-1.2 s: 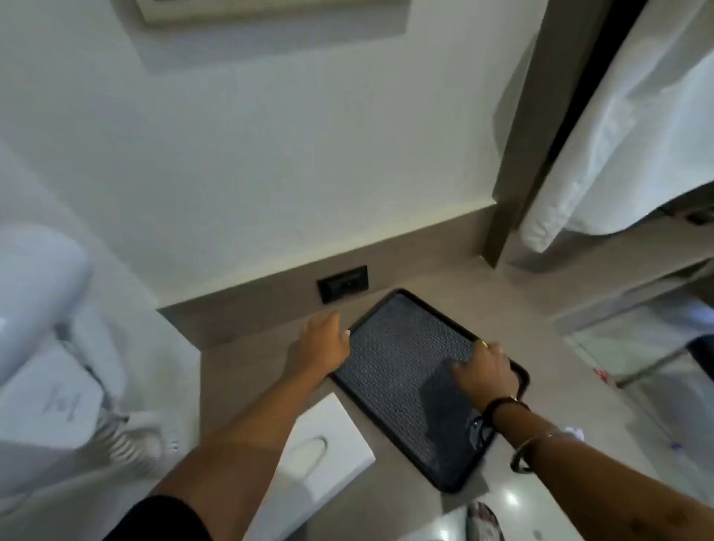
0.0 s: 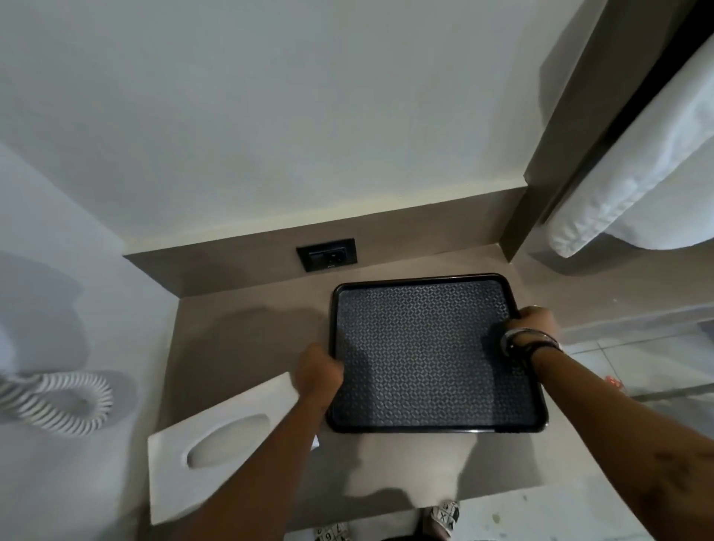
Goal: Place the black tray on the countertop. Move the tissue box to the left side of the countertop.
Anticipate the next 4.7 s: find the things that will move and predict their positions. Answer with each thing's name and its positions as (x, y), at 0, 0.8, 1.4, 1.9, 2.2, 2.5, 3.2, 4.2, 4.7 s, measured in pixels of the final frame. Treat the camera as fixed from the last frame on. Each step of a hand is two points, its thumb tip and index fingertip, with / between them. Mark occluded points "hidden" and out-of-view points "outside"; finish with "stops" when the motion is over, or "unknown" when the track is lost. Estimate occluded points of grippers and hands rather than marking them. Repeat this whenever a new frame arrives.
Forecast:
black rectangular tray: (431, 352) (434, 379) (434, 380) (428, 386) (424, 374) (415, 346) (409, 320) stops
left hand: (332, 363)/(324, 361) (345, 403)/(338, 409) (342, 513)/(323, 468) outside/(321, 474) outside/(323, 472) outside/(320, 469) outside/(320, 468) (259, 489)/(233, 399) (241, 485)/(220, 394)
right hand: (508, 330)/(509, 331) (507, 350)/(502, 347) (424, 436)/(438, 393) (394, 479)/(416, 422) (390, 463)/(411, 411) (387, 426)/(404, 380) (380, 389)/(395, 351) (343, 474)/(365, 423) (344, 475)/(364, 422)

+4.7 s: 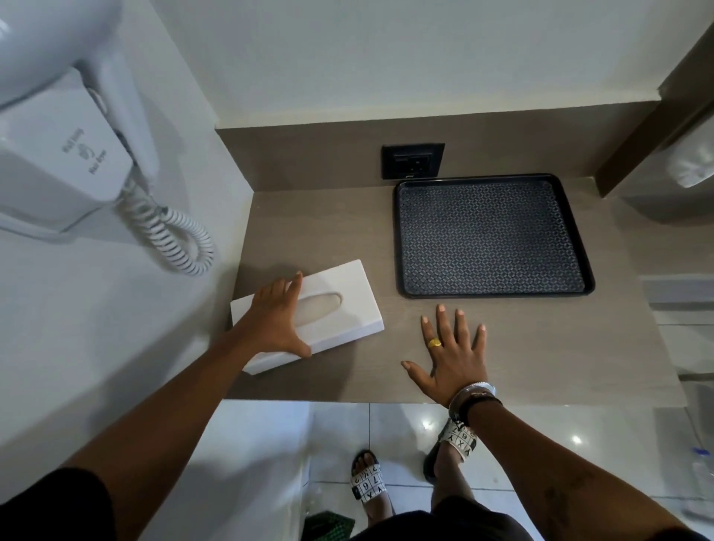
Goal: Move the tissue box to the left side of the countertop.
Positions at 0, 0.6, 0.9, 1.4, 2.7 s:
white tissue box: (307, 313) (281, 262) (276, 261) (275, 256) (257, 224)
left hand: (314, 352)/(298, 273) (318, 269)/(252, 249) (313, 258)/(251, 254) (313, 295)/(293, 267) (327, 252)/(284, 217)

